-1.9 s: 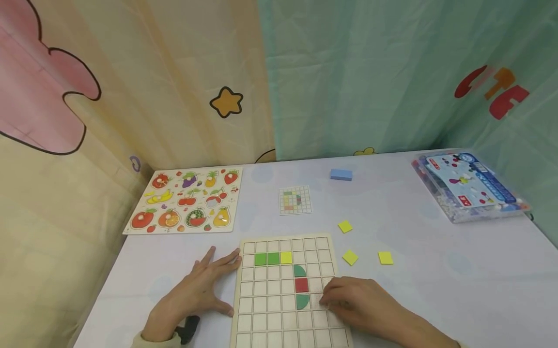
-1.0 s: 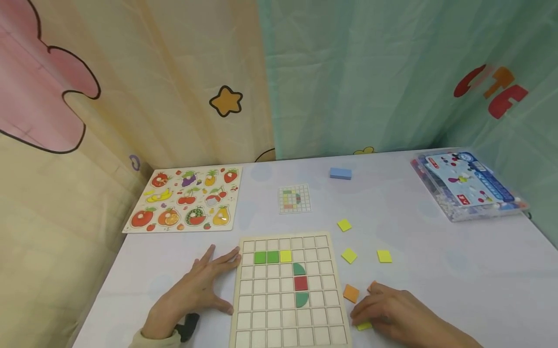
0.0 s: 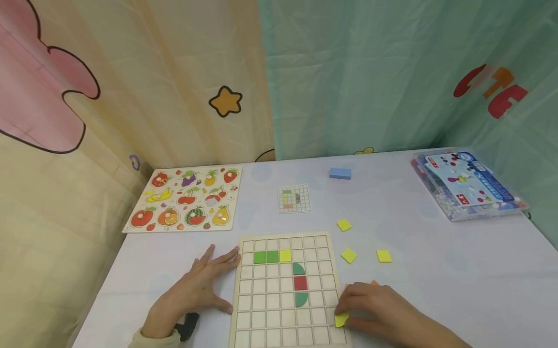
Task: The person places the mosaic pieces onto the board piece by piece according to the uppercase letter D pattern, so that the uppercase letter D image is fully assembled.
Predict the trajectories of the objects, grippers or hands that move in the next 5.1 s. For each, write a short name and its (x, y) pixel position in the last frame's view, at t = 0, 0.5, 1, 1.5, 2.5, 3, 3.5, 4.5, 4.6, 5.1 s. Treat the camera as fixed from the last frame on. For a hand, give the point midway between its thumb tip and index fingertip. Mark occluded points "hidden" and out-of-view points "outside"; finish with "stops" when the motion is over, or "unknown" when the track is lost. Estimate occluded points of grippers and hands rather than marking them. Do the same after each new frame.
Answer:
yellow quarter-circle tile: (341, 319) (301, 320) (289, 319) stops
orange square tile: (350, 292) (350, 292) (350, 292) (350, 292) (349, 293) (351, 294) (349, 294) (279, 318) (277, 319) (272, 318)
right hand: (339, 325) (301, 325) (288, 323) (285, 322) (340, 299) (349, 302) (346, 302) (277, 325) (275, 326) (272, 327)

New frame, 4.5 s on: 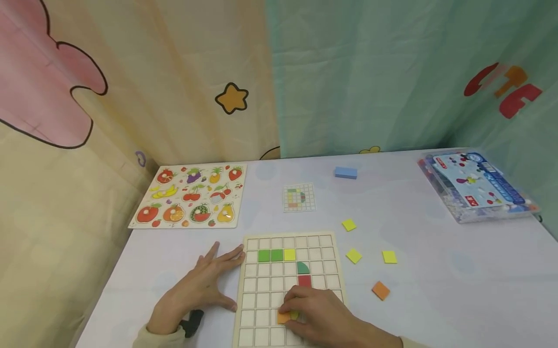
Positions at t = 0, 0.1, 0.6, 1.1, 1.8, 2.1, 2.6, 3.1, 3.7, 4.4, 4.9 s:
orange square tile: (381, 290) (381, 290) (381, 290) (381, 290) (381, 292) (376, 292) (330, 299) (282, 314) (262, 321) stops
right hand: (281, 324) (279, 325) (276, 326) (317, 310) (378, 303) (373, 302) (325, 305) (279, 321) (259, 328) (276, 319) (346, 278)

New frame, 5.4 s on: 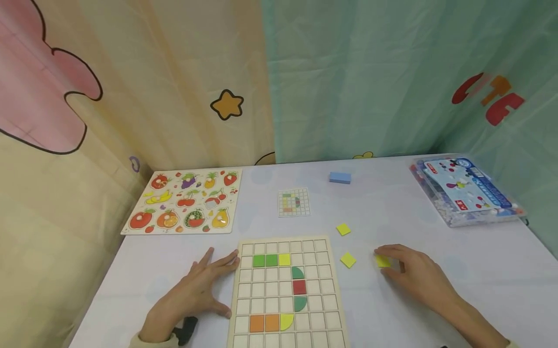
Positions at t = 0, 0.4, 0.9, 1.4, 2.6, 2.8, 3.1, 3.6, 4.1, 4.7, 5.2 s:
yellow square tile: (383, 261) (384, 262) (371, 263) (322, 281) (256, 305) stops
yellow square tile: (348, 260) (348, 260) (348, 260) (348, 260) (348, 260) (348, 260) (348, 260) (347, 260) (347, 259) (331, 255) (283, 274)
right hand: (379, 266) (386, 268) (372, 268) (323, 286) (256, 311) (260, 307) (294, 285) (344, 264) (348, 264) (333, 261) (284, 278)

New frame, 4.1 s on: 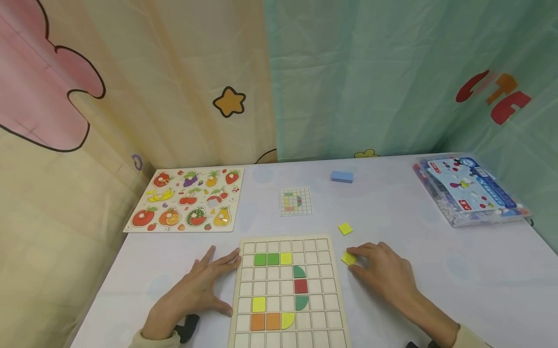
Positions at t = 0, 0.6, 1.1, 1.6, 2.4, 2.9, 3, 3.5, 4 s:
yellow square tile: (349, 258) (333, 255) (284, 273) (258, 288) stops
yellow square tile: (345, 229) (345, 229) (345, 229) (345, 229) (345, 229) (345, 232) (347, 231) (349, 235) (312, 248)
right hand: (350, 264) (335, 260) (286, 278) (258, 294) (298, 270) (339, 234) (342, 231) (350, 236) (311, 254)

